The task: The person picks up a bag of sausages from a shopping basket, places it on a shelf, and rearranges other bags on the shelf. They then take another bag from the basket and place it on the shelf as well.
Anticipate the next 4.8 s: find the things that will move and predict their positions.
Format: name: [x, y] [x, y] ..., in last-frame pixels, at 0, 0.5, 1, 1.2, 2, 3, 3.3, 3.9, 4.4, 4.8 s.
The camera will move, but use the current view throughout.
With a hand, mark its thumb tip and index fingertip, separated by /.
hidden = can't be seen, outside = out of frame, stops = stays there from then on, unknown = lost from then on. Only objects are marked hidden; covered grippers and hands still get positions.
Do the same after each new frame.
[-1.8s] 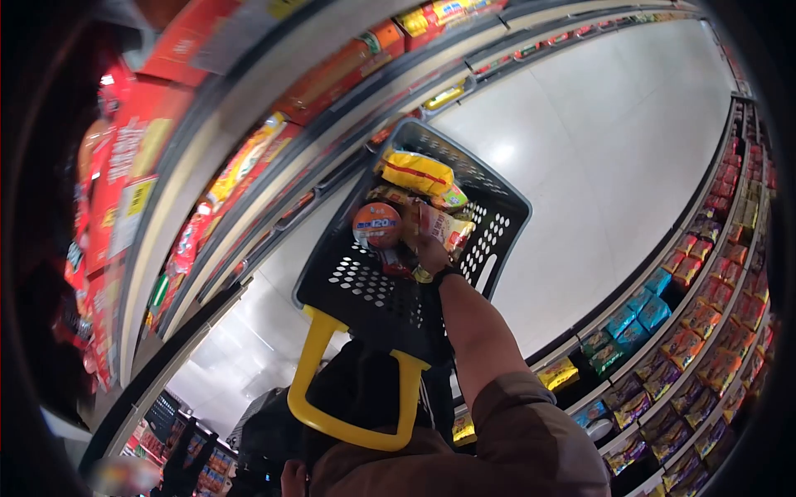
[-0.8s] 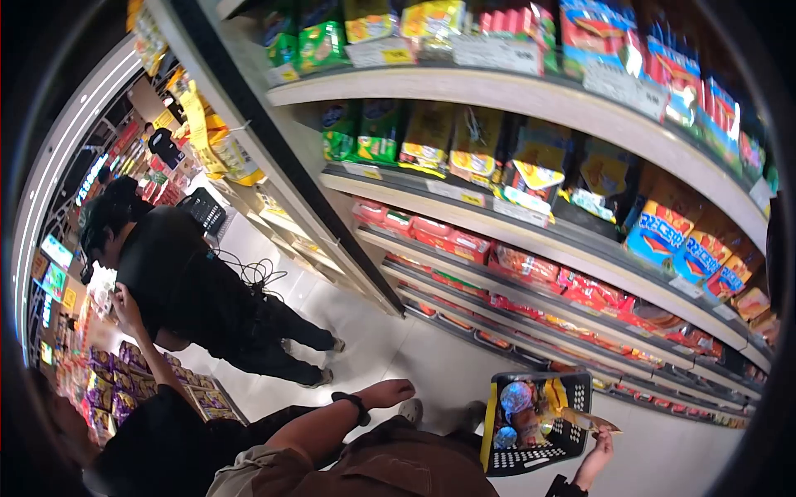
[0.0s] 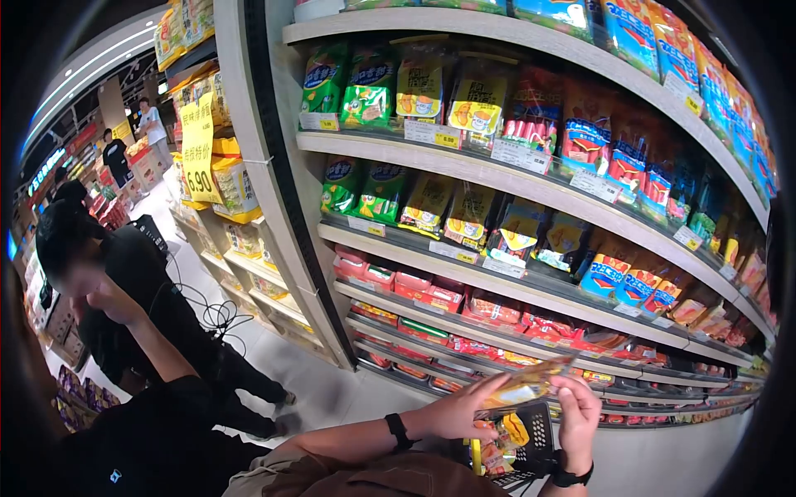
yellow-orange sausage bag: [525, 384] [463, 352] [462, 341] [474, 339] [455, 275] [491, 335] [502, 348] [513, 361] stops
left hand: [495, 434]/[508, 375] [457, 384]/[459, 360] [442, 361]/[450, 332] [464, 371]/[458, 342] [453, 321]/[442, 284] [471, 373]/[465, 333] [481, 384]/[477, 340] [491, 395]/[496, 355] [487, 401]/[485, 360] [491, 399]/[485, 366]
right hand: [562, 391]/[553, 383] [524, 380]/[528, 354] [471, 406]/[465, 392] [482, 403]/[479, 387] [497, 422]/[493, 415] [502, 402]/[501, 373] [503, 400]/[498, 373] [508, 410]/[508, 377] [499, 417]/[501, 388] [505, 420]/[505, 395]

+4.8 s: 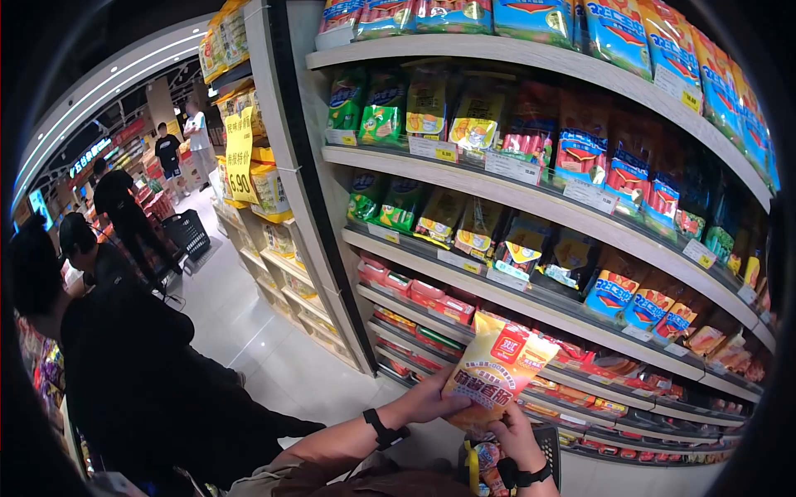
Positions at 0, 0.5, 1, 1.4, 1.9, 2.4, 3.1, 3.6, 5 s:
yellow-orange sausage bag: [495, 372] [443, 332] [382, 265] [365, 240] [437, 308] [473, 370] [516, 398] [519, 392] [588, 417]
black shopping basket with yellow handle: [512, 460] [518, 459] [507, 451] [502, 446] [502, 446] [526, 465] [531, 481] [523, 488] outside
left hand: [469, 402]/[471, 370] [437, 360]/[431, 331] [381, 291]/[378, 273] [360, 265]/[359, 250] [415, 335]/[418, 307] [453, 385]/[460, 362] [495, 406]/[506, 390] [498, 399]/[513, 378] [574, 434]/[579, 417]
right hand: [484, 428]/[489, 403] [467, 461]/[477, 447] [467, 460]/[469, 462] [453, 395]/[455, 402] [426, 344]/[434, 317] [495, 463]/[494, 466] outside outside outside

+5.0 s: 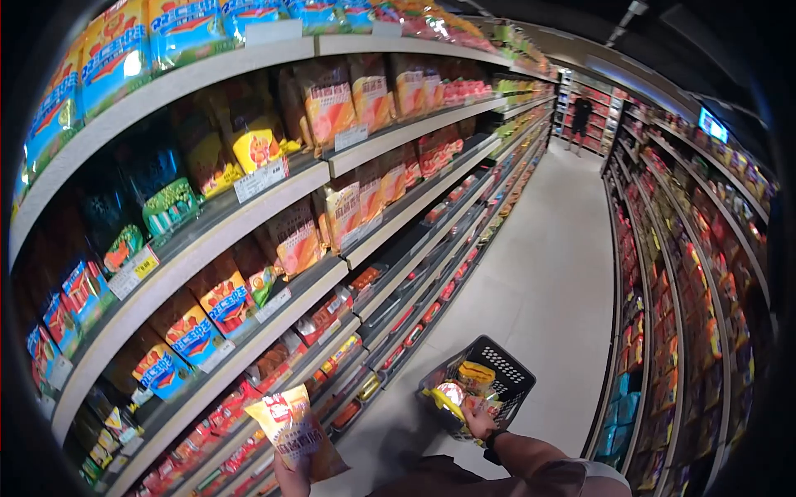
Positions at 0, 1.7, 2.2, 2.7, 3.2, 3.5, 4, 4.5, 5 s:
yellow-orange sausage bag: [295, 434] [336, 320] [371, 282] [328, 249] [305, 239] [301, 241] [298, 235] [299, 238] [299, 242]
black shopping basket with yellow handle: [478, 389] hidden hidden [485, 301] stops
left hand: [304, 457]/[289, 442] [348, 343]/[321, 336] [379, 308]/[344, 292] [318, 268]/[299, 233] [304, 257]/[281, 243] [304, 260]/[280, 248] [300, 251]/[275, 242] [298, 249]/[276, 243] [293, 246]/[277, 256]
right hand: [464, 408]/[466, 415] [456, 317]/[464, 323] [386, 299]/[373, 295] [349, 244]/[333, 214] [328, 243]/[315, 227] [323, 245]/[321, 239] [319, 225]/[320, 212] [316, 221]/[319, 215] [329, 236]/[317, 221]

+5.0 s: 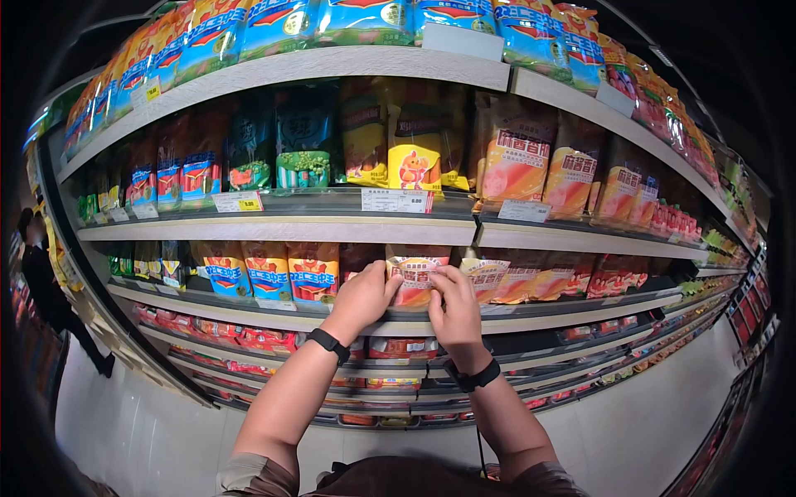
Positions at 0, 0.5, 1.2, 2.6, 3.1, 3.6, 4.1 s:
black shopping basket with yellow handle: [499, 475] [499, 475] [499, 475] outside [451, 496] [476, 489] [459, 491]
left hand: [399, 279]/[381, 276] [409, 276]/[413, 252] [396, 331]/[414, 304] [257, 477]/[260, 476] outside outside outside
right hand: [435, 296]/[433, 276] [421, 281]/[426, 248] [522, 413]/[531, 405] [439, 496]/outside outside outside outside

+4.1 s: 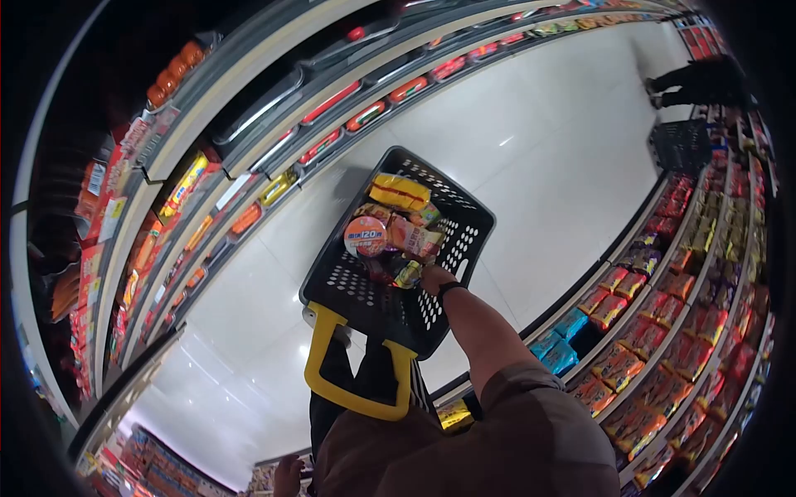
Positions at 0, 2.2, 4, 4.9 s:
yellow-orange sausage bag: [414, 237] [370, 477] hidden [254, 454]
left hand: [296, 462]/[296, 457] [256, 476]/[254, 465] unknown
right hand: [422, 282]/[423, 279] [390, 493]/[391, 481] unknown

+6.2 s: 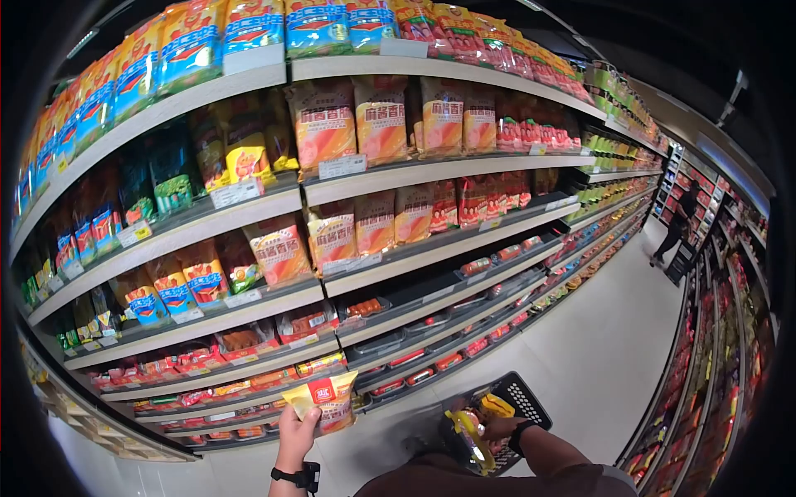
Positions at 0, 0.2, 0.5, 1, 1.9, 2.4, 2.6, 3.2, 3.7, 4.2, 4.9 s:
yellow-orange sausage bag: [323, 403] [361, 365] [417, 355] [529, 249] [395, 213] [377, 220] [389, 219] [431, 209] [421, 213] [431, 206] [431, 209]
black shopping basket with yellow handle: [493, 422] [503, 388] stops
left hand: [316, 410]/[313, 399] [354, 373]/[350, 365] [419, 353]/[410, 350] [401, 373]/[396, 362] [366, 422]/[366, 419] [361, 411]/[363, 409] [363, 405]/[364, 403] [367, 397]/[368, 396] [437, 271]/[439, 258] [429, 225]/[434, 199] [424, 226]/[433, 198]
right hand: [476, 437]/[480, 437] [458, 386]/[459, 385] [434, 376]/[423, 360] [503, 269]/[502, 259] [398, 230]/[394, 218] [390, 233]/[391, 220] [400, 230]/[400, 216] [433, 222]/[434, 210] [428, 226]/[428, 210] [435, 216]/[441, 198] [434, 218]/[439, 201]

